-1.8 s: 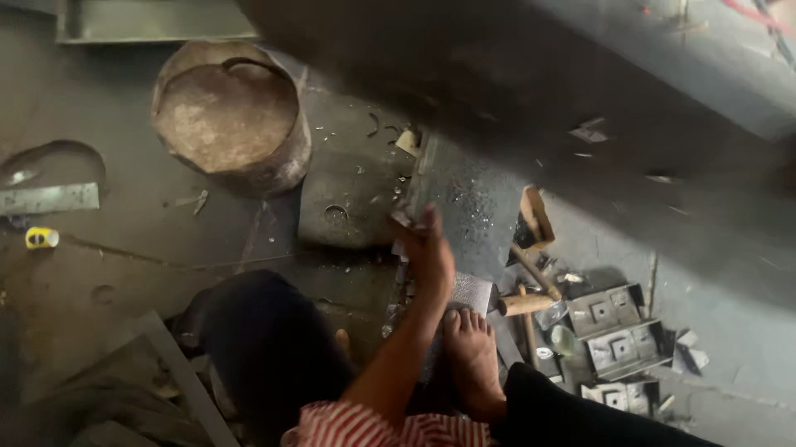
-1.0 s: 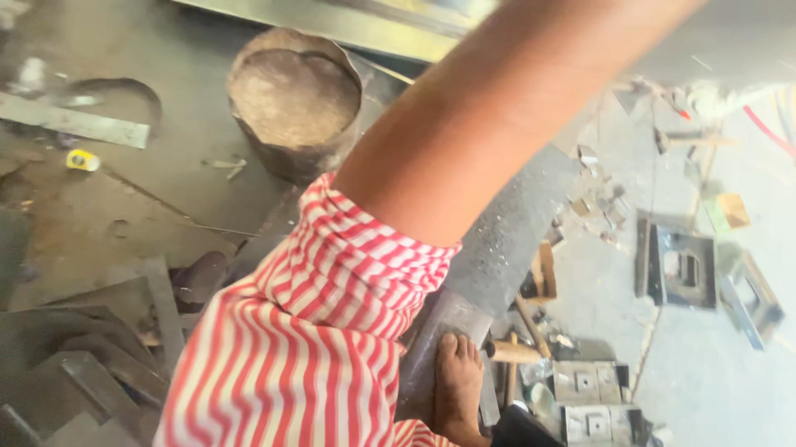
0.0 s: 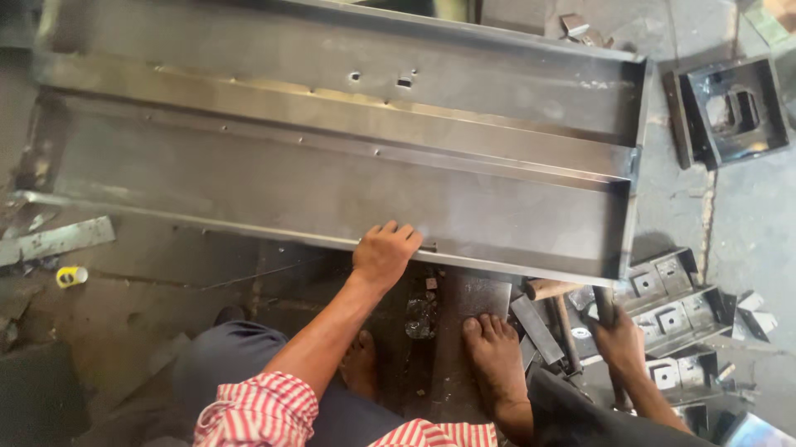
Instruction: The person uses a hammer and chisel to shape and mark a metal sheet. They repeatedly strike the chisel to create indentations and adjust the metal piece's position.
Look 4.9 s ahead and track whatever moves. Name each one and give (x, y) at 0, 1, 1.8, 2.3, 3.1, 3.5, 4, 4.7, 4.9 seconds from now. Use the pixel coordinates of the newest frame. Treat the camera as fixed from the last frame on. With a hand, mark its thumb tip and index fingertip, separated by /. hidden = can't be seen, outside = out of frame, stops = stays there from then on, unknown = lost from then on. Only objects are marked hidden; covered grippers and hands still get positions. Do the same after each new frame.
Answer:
large sheet metal door panel: (338, 134) (371, 152) (371, 152) (371, 152) (371, 152) (371, 152) (371, 152) (395, 140) (406, 135)
heavy wooden-handled hammer: (609, 325) (766, 300) (679, 176) (644, 195) (604, 217) (692, 232) (629, 257) (578, 277) (610, 294)
slim steel punch chisel: (420, 248) (472, 99) (486, 108) (488, 113) (486, 156) (481, 169) (493, 170) (472, 275) (475, 285)
left hand: (406, 245)/(411, 243) (482, 108)/(476, 102) (494, 116)/(486, 103) (494, 122)/(489, 108) (491, 169)/(483, 160) (486, 178)/(487, 167) (490, 180)/(497, 171) (454, 271)/(457, 261) (444, 269)/(446, 265)
right hand: (585, 316)/(602, 311) (717, 306)/(723, 309) (622, 237)/(630, 220) (461, 317)/(462, 303) (592, 268)/(594, 279) (612, 290)/(614, 290) (472, 321)/(474, 312) (602, 304)/(610, 286) (612, 310)/(626, 289)

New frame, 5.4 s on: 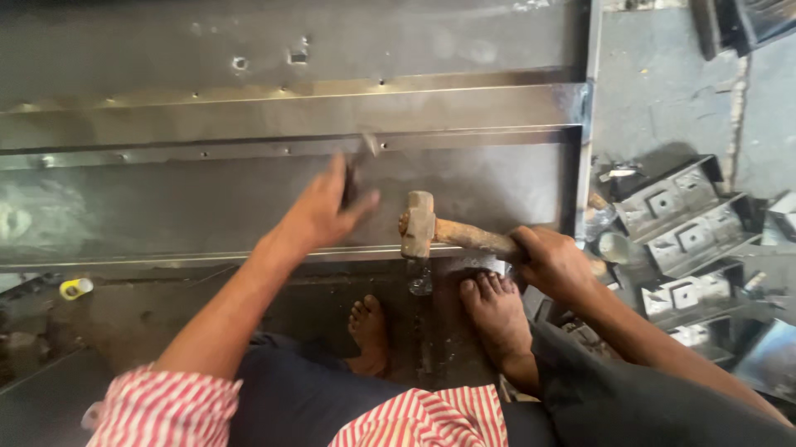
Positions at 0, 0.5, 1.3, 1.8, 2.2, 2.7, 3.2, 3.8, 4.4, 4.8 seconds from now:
large sheet metal door panel: (261, 124) (261, 124) (261, 124) (261, 124) (261, 124) (261, 124) (261, 124) (261, 124) (207, 129) (150, 143)
heavy wooden-handled hammer: (466, 236) (614, 160) (651, 120) (681, 89) (617, 165) (713, 147) (668, 199) (640, 232) (607, 210) (564, 219)
slim steel punch chisel: (357, 168) (451, 45) (458, 56) (434, 45) (456, 111) (456, 122) (461, 138) (459, 108) (424, 115) (402, 119)
left hand: (370, 202)/(353, 160) (462, 54)/(449, 42) (463, 64)/(460, 49) (453, 58)/(445, 40) (461, 125)/(453, 114) (462, 130)/(455, 116) (461, 138)/(466, 126) (474, 138)/(469, 125) (414, 262)/(416, 255) (421, 139)/(402, 126)
right hand: (517, 261)/(518, 240) (575, 243)/(588, 225) (464, 290)/(464, 276) (632, 205)/(635, 231) (599, 230)/(601, 231) (638, 254)/(633, 250) (452, 296)/(452, 283) (642, 278)/(646, 296) (615, 255)/(627, 269) (571, 263)/(590, 257)

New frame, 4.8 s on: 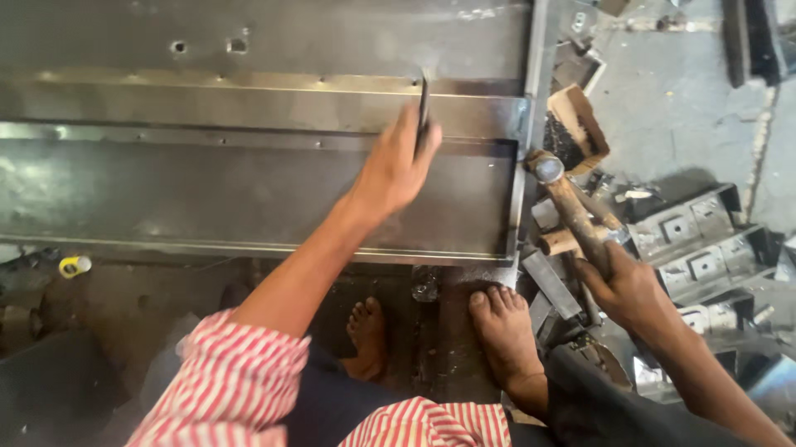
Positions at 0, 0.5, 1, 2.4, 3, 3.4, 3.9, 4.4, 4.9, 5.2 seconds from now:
large sheet metal door panel: (205, 112) (205, 112) (205, 112) (205, 112) (205, 112) (205, 112) (205, 112) (194, 113) outside (307, 77)
heavy wooden-handled hammer: (576, 221) (587, 215) (714, 109) (626, 168) (582, 210) (556, 234) (586, 221) hidden hidden hidden
slim steel punch chisel: (423, 112) (480, 45) (483, 54) (488, 105) (501, 120) (469, 140) (477, 243) hidden hidden hidden
left hand: (441, 132)/(422, 119) (489, 55)/(478, 42) (488, 71)/(485, 51) (494, 122)/(483, 109) (497, 135)/(502, 118) (484, 142)/(484, 129) (482, 248)/(445, 234) (202, 249)/(206, 245) (115, 45)/outside outside
right hand: (581, 264)/(599, 260) (580, 261)/(593, 262) (588, 242)/(590, 232) (616, 233)/(617, 246) (486, 277)/(487, 265) (551, 284)/(558, 268) (566, 265)/(566, 240) (518, 262)/(528, 238) (532, 252)/(527, 240) (537, 280)/(538, 273)

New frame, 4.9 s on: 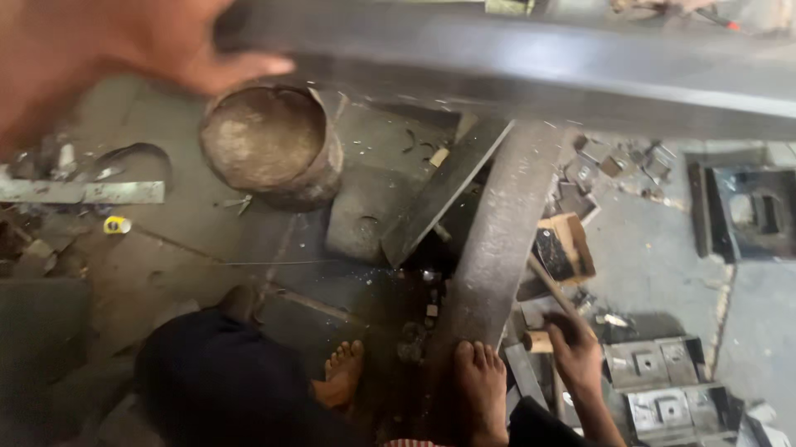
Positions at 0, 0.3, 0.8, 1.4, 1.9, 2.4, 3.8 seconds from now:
large sheet metal door panel: (498, 68) (406, 130) (400, 144) (476, 148) (517, 170) stops
left hand: (297, 76)/(296, 43) (416, 70)/(406, 43) (459, 117)/(459, 74) (407, 239)/(459, 240) (394, 243)/(436, 239) (410, 255)/(447, 234) (415, 271)/(441, 236)
right hand: (552, 327)/(549, 315) (548, 357)/(550, 351) (564, 398)/(565, 391) (532, 368)/(535, 364) (517, 384)/(526, 382) (497, 343)/(504, 346) (655, 207)/(666, 217)

